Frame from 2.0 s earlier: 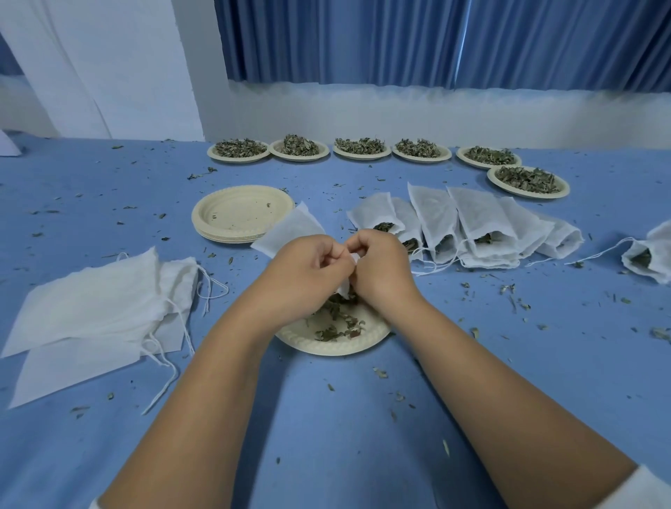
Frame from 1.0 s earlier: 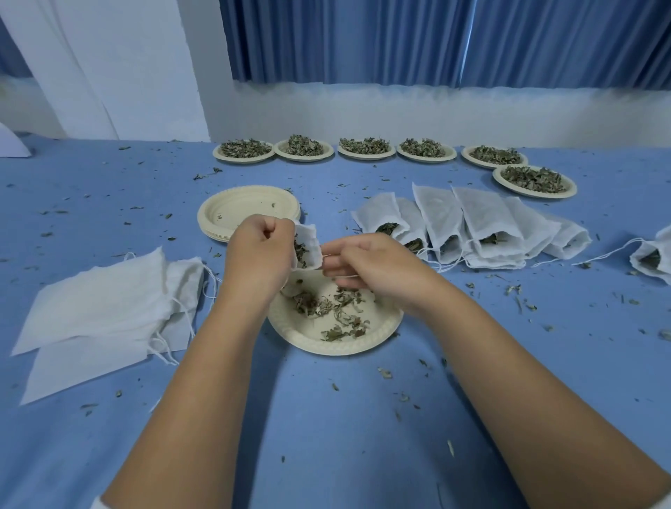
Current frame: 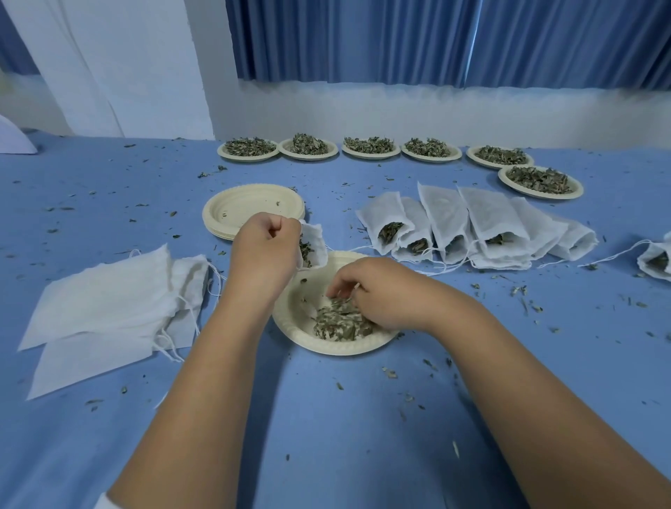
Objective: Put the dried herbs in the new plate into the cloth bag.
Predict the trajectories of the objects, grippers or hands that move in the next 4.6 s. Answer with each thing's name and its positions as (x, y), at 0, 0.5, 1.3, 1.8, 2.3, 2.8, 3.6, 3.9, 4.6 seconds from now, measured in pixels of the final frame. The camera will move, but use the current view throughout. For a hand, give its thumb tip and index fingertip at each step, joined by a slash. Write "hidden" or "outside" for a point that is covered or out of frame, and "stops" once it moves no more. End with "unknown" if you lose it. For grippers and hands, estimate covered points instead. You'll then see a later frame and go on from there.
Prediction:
white drawstring cloth bag: (310, 246) (312, 247) (313, 247) (280, 241) (277, 243) (323, 255) (315, 248) (313, 250) (318, 253)
small bunch of dried herbs: (342, 320) (318, 318) (342, 266) (350, 255) (339, 247) (328, 239) (311, 246) (307, 249) hidden
left hand: (285, 228)/(291, 242) (287, 231)/(288, 247) (293, 229)/(300, 242) (338, 245)/(339, 260) (341, 239)/(335, 260) (316, 231)/(308, 247) (294, 233)/(306, 254) (293, 233)/(301, 254) (315, 227)/(313, 243)
right hand: (361, 287)/(324, 293) (322, 337)/(293, 295) (327, 271)/(320, 254) (333, 267)/(345, 252) (340, 251)/(343, 237) (327, 249)/(336, 236) (327, 241)/(321, 251) (325, 332)/(316, 305) (329, 251)/(324, 245)

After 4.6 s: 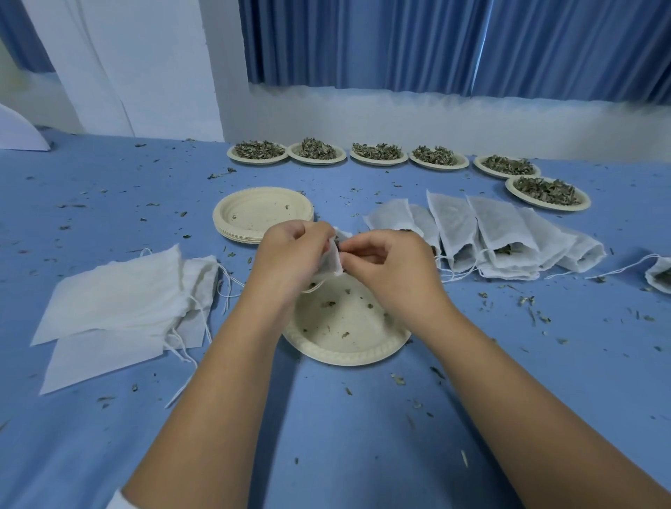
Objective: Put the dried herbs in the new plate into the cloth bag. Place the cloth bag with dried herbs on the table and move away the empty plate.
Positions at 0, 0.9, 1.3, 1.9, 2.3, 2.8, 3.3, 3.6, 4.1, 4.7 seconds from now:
white drawstring cloth bag: (329, 257) (347, 248) (347, 254) (355, 276) (357, 263) (361, 257) (427, 182) (429, 206) stops
beige paper plate: (345, 316) (345, 316) (345, 316) (345, 316) (345, 316) (345, 316) (345, 316) (350, 314) (315, 253) (264, 207)
left hand: (327, 232)/(325, 248) (334, 230)/(329, 244) (335, 233)/(329, 249) (362, 251)/(350, 262) (351, 240)/(357, 260) (342, 227)/(353, 236) (320, 251)/(313, 239) (294, 282)/(297, 283) (257, 237)/(262, 245) (217, 212)/(218, 209)
right hand: (340, 256)/(335, 250) (352, 258)/(341, 237) (350, 253)/(346, 240) (355, 271)/(346, 265) (348, 260)/(345, 251) (372, 213)/(358, 255) (448, 207)/(449, 204) (437, 216)/(440, 200) (364, 242)/(364, 262) (306, 201)/(310, 196)

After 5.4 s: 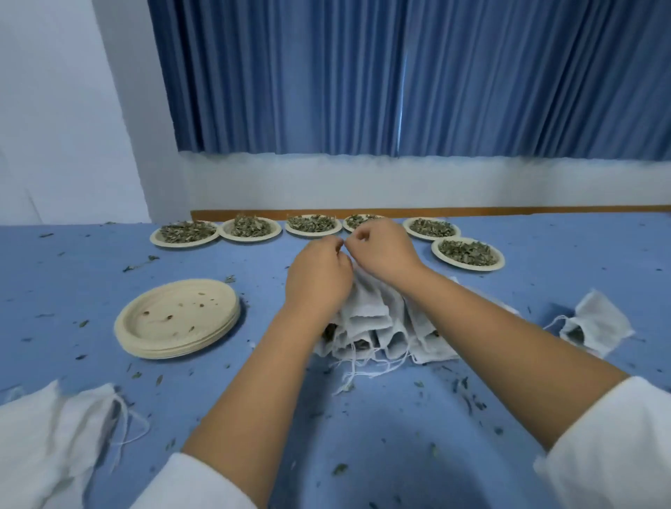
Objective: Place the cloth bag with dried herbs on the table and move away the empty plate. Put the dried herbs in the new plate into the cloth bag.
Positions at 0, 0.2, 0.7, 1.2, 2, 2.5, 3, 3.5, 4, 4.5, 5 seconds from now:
beige paper plate: (468, 254) (468, 254) (472, 253) (475, 247) (249, 331) (252, 416) (244, 425) stops
white drawstring cloth bag: (25, 436) (25, 436) (25, 436) (25, 436) (25, 436) (25, 436) (25, 436) outside (154, 317) (241, 316) (222, 323)
heap of dried herbs: (468, 252) (468, 252) (472, 250) (475, 244) (245, 334) (242, 426) (219, 435) stops
left hand: (334, 249)/(341, 243) (417, 244)/(416, 258) (445, 247)/(432, 256) (451, 247)/(449, 250) (160, 314)/(171, 294) (177, 421)/(176, 393) (150, 415)/(164, 415) (141, 409)/(151, 397) (122, 375)/(137, 363) (222, 316)/(214, 332) (241, 349)/(243, 350)
right hand: (354, 242)/(358, 259) (428, 247)/(428, 253) (481, 268)/(477, 270) (482, 259)/(475, 261) (311, 337)/(297, 342) (322, 398)/(333, 414) (91, 380)/(112, 384) (69, 393)/(74, 400) (189, 319)/(190, 329) (235, 330)/(250, 332) (238, 346)/(231, 348)

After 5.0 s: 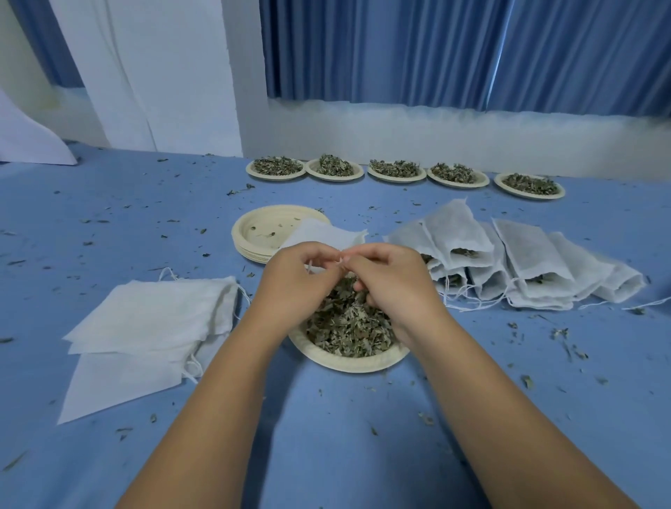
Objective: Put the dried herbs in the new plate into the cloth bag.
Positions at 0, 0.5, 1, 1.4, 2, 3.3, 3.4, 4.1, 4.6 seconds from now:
white drawstring cloth bag: (327, 237) (327, 246) (315, 241) (305, 245) (308, 245) (281, 251) (283, 249) (285, 247) (327, 246)
heap of dried herbs: (348, 320) (348, 320) (348, 316) (346, 315) (359, 288) (346, 313) stops
left hand: (346, 261)/(349, 261) (312, 239)/(318, 241) (308, 240)/(313, 237) (285, 235)/(286, 226) (321, 252)/(326, 253) (342, 268)/(344, 277) (346, 271)/(349, 279) (334, 263)/(340, 269) (346, 261)/(353, 264)
right hand: (345, 257)/(340, 257) (353, 266)/(359, 264) (344, 339)/(343, 291) (345, 321)/(337, 297) (362, 255)/(369, 241) (344, 277)/(340, 279) (348, 280)/(349, 270) (343, 272)/(357, 256) (347, 273)/(354, 269)

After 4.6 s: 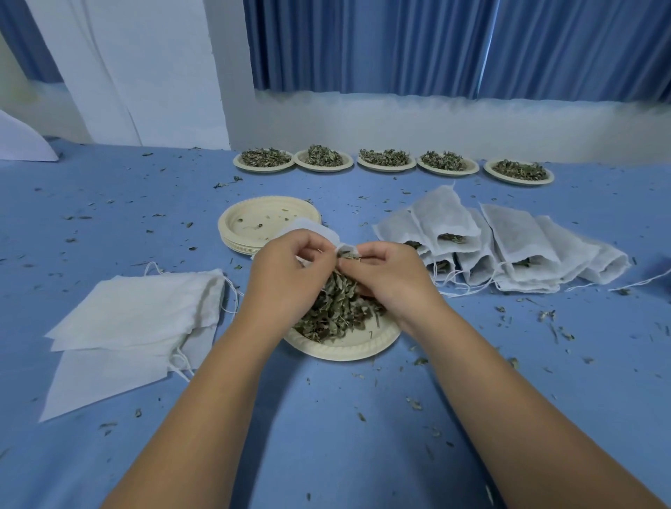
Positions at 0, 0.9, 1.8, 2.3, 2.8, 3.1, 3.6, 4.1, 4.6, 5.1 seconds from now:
white drawstring cloth bag: (312, 234) (274, 236) (260, 249) (330, 254) (324, 260) (317, 257) (304, 249) (321, 265) (255, 259) (253, 261)
heap of dried herbs: (335, 297) (331, 298) (334, 303) (335, 313) (335, 313) (326, 312) (328, 302) (341, 280) (335, 304) (334, 315)
left hand: (332, 249)/(338, 252) (317, 243)/(322, 245) (317, 244)/(327, 246) (312, 243)/(323, 243) (304, 238)/(316, 237) (297, 230)/(304, 235) (280, 226)/(289, 225) (310, 239)/(324, 238) (326, 247)/(336, 248) (329, 251)/(336, 253)
right hand: (333, 261)/(341, 257) (329, 272)/(337, 266) (329, 265)/(335, 255) (321, 258)/(340, 237) (321, 258)/(331, 264) (315, 327)/(323, 301) (326, 297)/(331, 279) (331, 240)/(341, 229) (329, 262)/(334, 250) (333, 258)/(338, 248)

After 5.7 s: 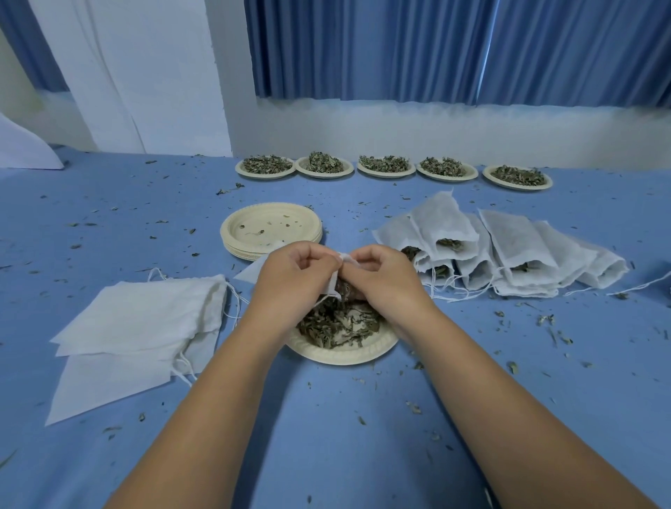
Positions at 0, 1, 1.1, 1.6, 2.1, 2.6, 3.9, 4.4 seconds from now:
white drawstring cloth bag: (262, 269) (332, 267) (328, 263) (330, 270) (308, 261) (304, 258) (305, 257) (318, 273)
heap of dried herbs: (335, 320) (335, 320) (335, 320) (335, 320) (314, 312) (316, 315) (352, 298) (348, 289)
left hand: (335, 256)/(344, 260) (317, 250)/(327, 251) (313, 246)/(321, 248) (323, 253)/(333, 252) (289, 239)/(297, 243) (286, 234)/(292, 238) (283, 233)/(291, 233) (311, 245)/(320, 246)
right hand: (333, 260)/(340, 263) (323, 279)/(328, 277) (329, 268)/(324, 274) (322, 273)/(325, 284) (308, 329)/(299, 298) (298, 321)/(287, 304) (335, 272)/(338, 253) (333, 246)/(337, 223)

